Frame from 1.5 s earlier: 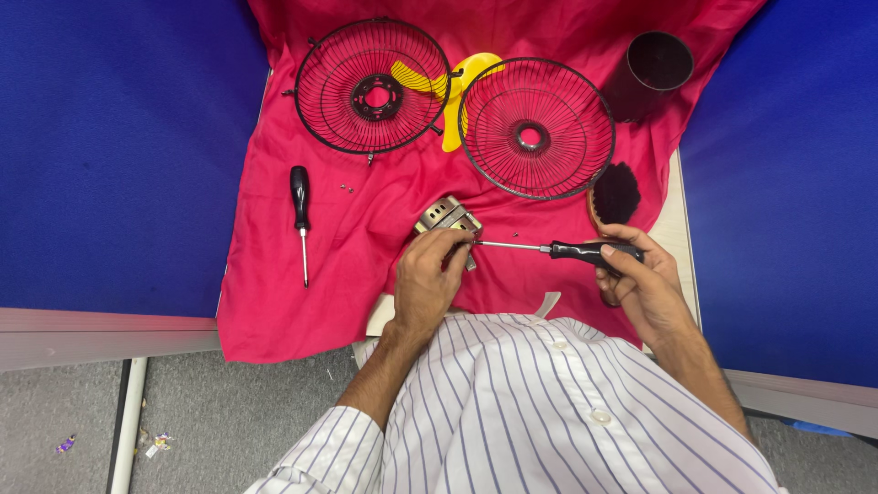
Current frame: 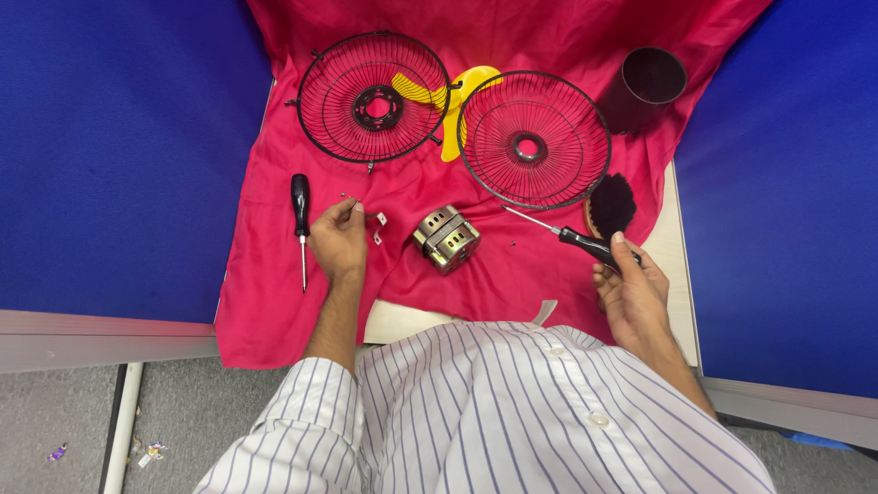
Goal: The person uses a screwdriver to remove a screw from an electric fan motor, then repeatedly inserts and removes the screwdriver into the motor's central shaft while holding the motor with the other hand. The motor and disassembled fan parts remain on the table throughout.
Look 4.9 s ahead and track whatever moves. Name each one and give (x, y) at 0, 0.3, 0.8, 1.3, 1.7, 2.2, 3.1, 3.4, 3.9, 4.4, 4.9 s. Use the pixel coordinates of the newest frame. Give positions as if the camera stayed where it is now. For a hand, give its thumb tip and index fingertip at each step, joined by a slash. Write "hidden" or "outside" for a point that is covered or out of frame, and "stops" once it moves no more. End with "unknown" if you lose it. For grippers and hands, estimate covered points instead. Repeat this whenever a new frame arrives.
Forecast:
metal fan motor: (446, 237) (446, 237) (451, 231) (482, 252) (498, 278) (495, 273) (497, 247) (499, 248) (499, 271) (501, 268) (496, 252)
black-handled screwdriver: (573, 239) (566, 237) (535, 259) (557, 249) (530, 262) (532, 252) (539, 236) (538, 242) (536, 263) (538, 261) (537, 243)
pink-red cloth: (450, 182) (450, 182) (450, 182) (450, 182) (450, 182) (450, 182) (436, 189) (445, 190) (447, 201) (447, 204) (440, 209)
left hand: (359, 203)/(350, 197) (398, 214)/(383, 198) (470, 257)/(423, 199) (470, 285)/(481, 224) (498, 306)/(502, 243) (493, 267)/(468, 218) (442, 257)/(437, 236) (428, 288)/(426, 261) (449, 336)/(456, 330) (470, 368)/(470, 363) (483, 328)/(482, 301)
right hand: (621, 237)/(612, 242) (610, 237)/(600, 244) (556, 272)/(533, 259) (550, 232)/(529, 251) (511, 246)/(504, 263) (516, 260)/(509, 259) (518, 242)/(518, 241) (514, 241)/(518, 243) (514, 263)/(517, 266) (517, 259)/(520, 262) (513, 246)/(517, 245)

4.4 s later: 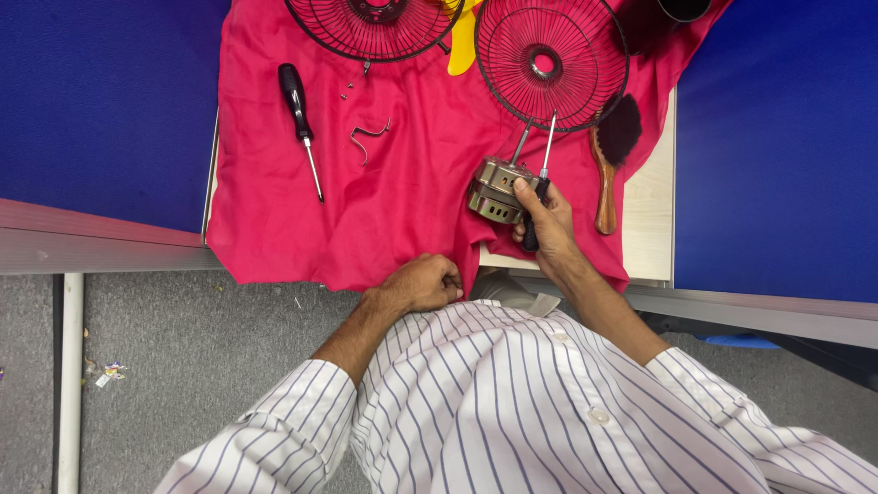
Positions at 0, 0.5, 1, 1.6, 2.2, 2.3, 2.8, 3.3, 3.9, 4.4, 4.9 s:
metal fan motor: (501, 192) (500, 174) (484, 169) (467, 179) (470, 176) (470, 177) (468, 185) (468, 186) (466, 184) (459, 188) (459, 188)
black-handled screwdriver: (540, 187) (545, 166) (528, 155) (509, 177) (524, 188) (524, 191) (523, 193) (520, 194) (519, 196) (514, 203) (506, 209)
left hand: (458, 296)/(457, 290) (475, 256)/(475, 228) (464, 222)/(447, 215) (472, 214)/(438, 157) (460, 212)/(438, 166) (460, 215)/(440, 169) (440, 209)/(439, 177) (439, 210)/(439, 182) (435, 210)/(437, 178) (441, 214)/(429, 170) (412, 230)/(404, 210)
right hand: (520, 183)/(519, 187) (520, 168)/(520, 168) (487, 174)/(505, 161) (470, 212)/(493, 176) (489, 215)/(509, 185) (490, 218)/(507, 189) (495, 216)/(507, 193) (493, 217)/(504, 195) (492, 219)/(504, 195) (489, 227)/(500, 205) (485, 235)/(492, 212)

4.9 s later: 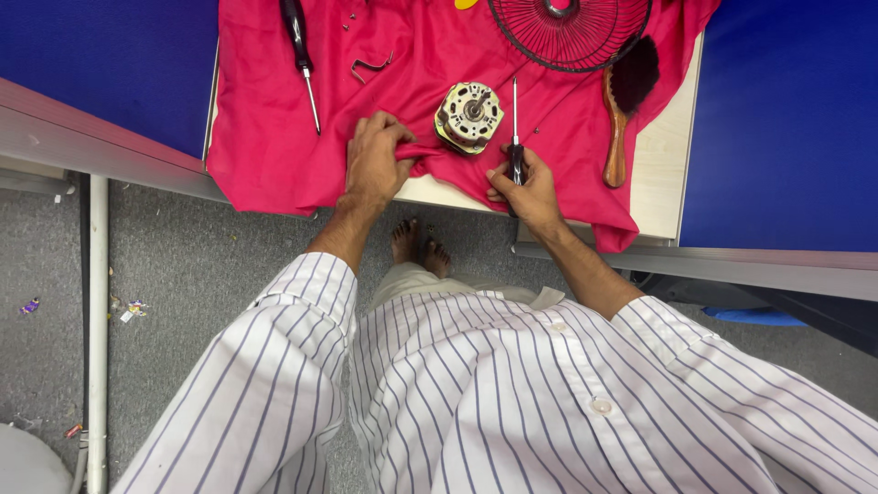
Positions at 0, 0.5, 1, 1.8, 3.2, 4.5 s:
black-handled screwdriver: (516, 145) (509, 152) (511, 159) (516, 160) (518, 119) (559, 88)
pink-red cloth: (443, 59) (441, 58) (449, 53) (450, 42) (455, 8) (420, 29)
left hand: (416, 161)/(409, 139) (411, 165)/(407, 139) (403, 167)/(407, 140) (391, 168)/(404, 140) (424, 131)/(405, 100) (421, 160)/(419, 152)
right hand: (491, 172)/(500, 149) (486, 183)/(493, 160) (490, 189)/(495, 166) (494, 187)/(500, 163) (497, 142)/(501, 120) (535, 95)/(555, 88)

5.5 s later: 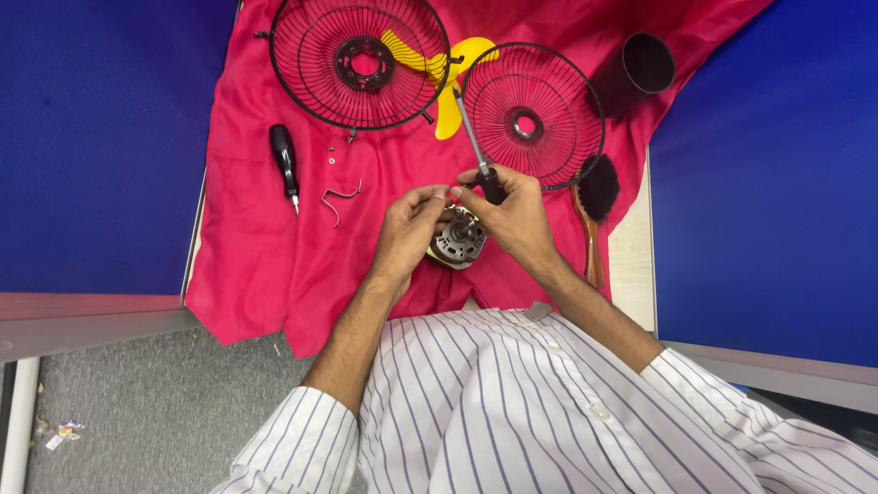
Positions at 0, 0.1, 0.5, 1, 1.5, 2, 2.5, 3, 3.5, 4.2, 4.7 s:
metal fan motor: (457, 237) (457, 237) (457, 237) (457, 237) (457, 237) (447, 234) (450, 216) stops
black-handled screwdriver: (483, 166) (473, 168) (465, 172) (495, 176) (493, 209) (479, 212) (485, 202) (482, 200) (505, 210) (565, 197) (552, 207)
left hand: (439, 195)/(448, 191) (440, 191)/(453, 188) (428, 185)/(441, 180) (318, 143)/(321, 143) (394, 167)/(382, 156) (447, 242)/(433, 199) (465, 248)/(434, 184) (462, 245)/(434, 187) (463, 243)/(435, 190) (468, 238)/(432, 188) (461, 252)/(438, 188)
right hand: (457, 190)/(461, 180) (451, 191)/(457, 182) (447, 198)/(452, 184) (470, 194)/(470, 190) (477, 208)/(463, 212) (451, 236)/(454, 225) (460, 219)/(461, 210) (457, 219)/(460, 211) (491, 238)/(490, 209) (567, 208)/(617, 147) (557, 206)/(591, 158)

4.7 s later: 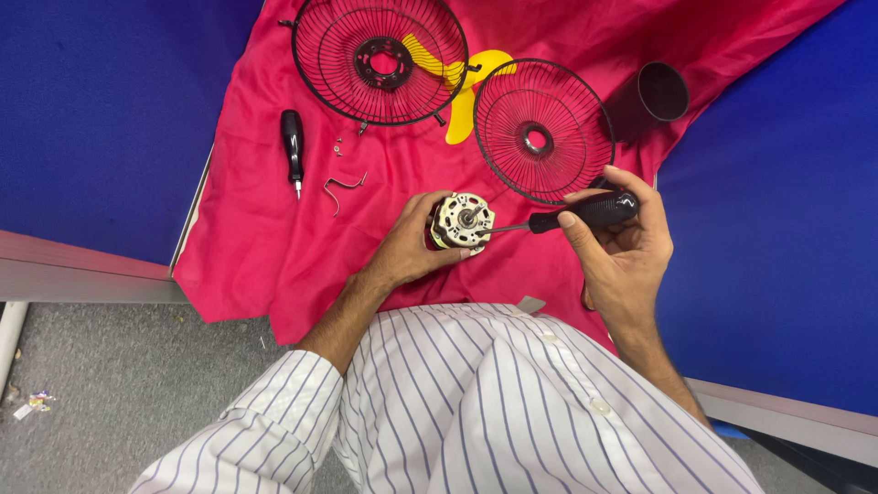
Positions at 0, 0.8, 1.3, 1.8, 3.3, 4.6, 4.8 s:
black-handled screwdriver: (562, 218) (509, 222) (500, 214) (484, 201) (463, 204) (465, 205) (461, 212)
right hand: (567, 217)/(605, 173) (489, 238)/(511, 184) (482, 235)/(497, 168) (469, 225)/(461, 163) (448, 219)/(461, 186) (455, 218)/(464, 190) (461, 226)/(452, 199)

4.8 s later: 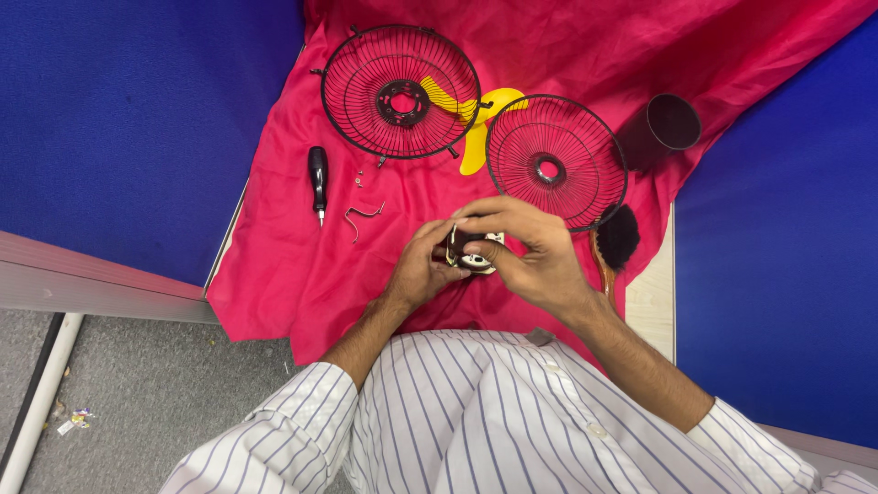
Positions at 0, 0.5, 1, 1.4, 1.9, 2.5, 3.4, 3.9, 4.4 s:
black-handled screwdriver: (471, 236) (476, 221) (487, 218) (484, 218) (483, 225) (483, 219) (491, 218) (498, 207) (494, 217)
left hand: (464, 276)/(463, 223) (465, 276)/(460, 217) (458, 270)/(456, 254) (457, 266)/(455, 249) stops
right hand: (472, 249)/(462, 224) (475, 228)/(473, 199) (493, 222)/(489, 187) (490, 220)/(485, 190) (473, 236)/(477, 204) (489, 223)/(492, 187) (479, 227)/(482, 190) (502, 221)/(505, 178) (481, 231)/(488, 193)

